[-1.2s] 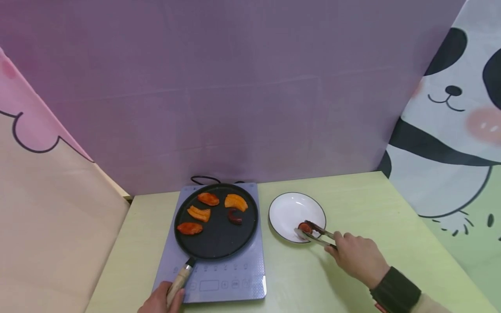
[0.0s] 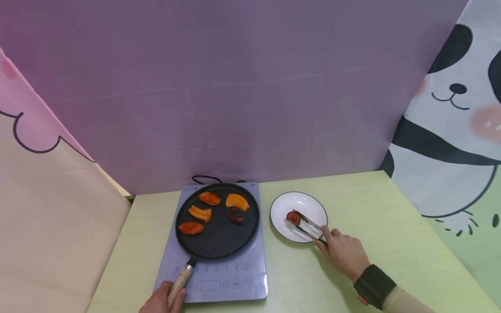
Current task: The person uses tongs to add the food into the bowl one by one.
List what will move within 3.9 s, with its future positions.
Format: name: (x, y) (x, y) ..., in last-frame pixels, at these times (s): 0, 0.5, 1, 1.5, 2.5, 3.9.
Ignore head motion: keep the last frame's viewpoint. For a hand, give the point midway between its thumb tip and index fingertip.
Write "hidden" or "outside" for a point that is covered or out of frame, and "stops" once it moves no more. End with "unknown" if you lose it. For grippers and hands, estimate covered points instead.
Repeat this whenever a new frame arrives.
metal tongs: (308, 228) (307, 227) (298, 222) (276, 225) (249, 238) (248, 236)
round reddish-orange food piece: (293, 218) (292, 217) (283, 210) (258, 216) (229, 232) (228, 234)
right hand: (319, 236) (318, 236) (312, 230) (289, 233) (261, 244) (262, 242)

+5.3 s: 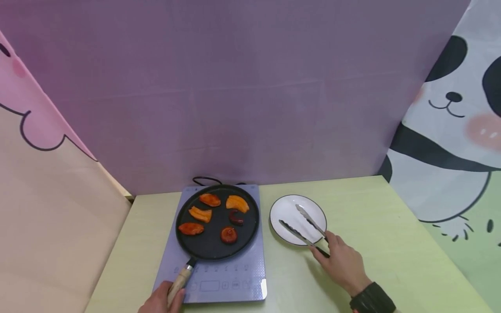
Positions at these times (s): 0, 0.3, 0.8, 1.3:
metal tongs: (308, 230) (312, 234) (316, 237) (320, 240)
right hand: (318, 241) (324, 243) (327, 247) (329, 251)

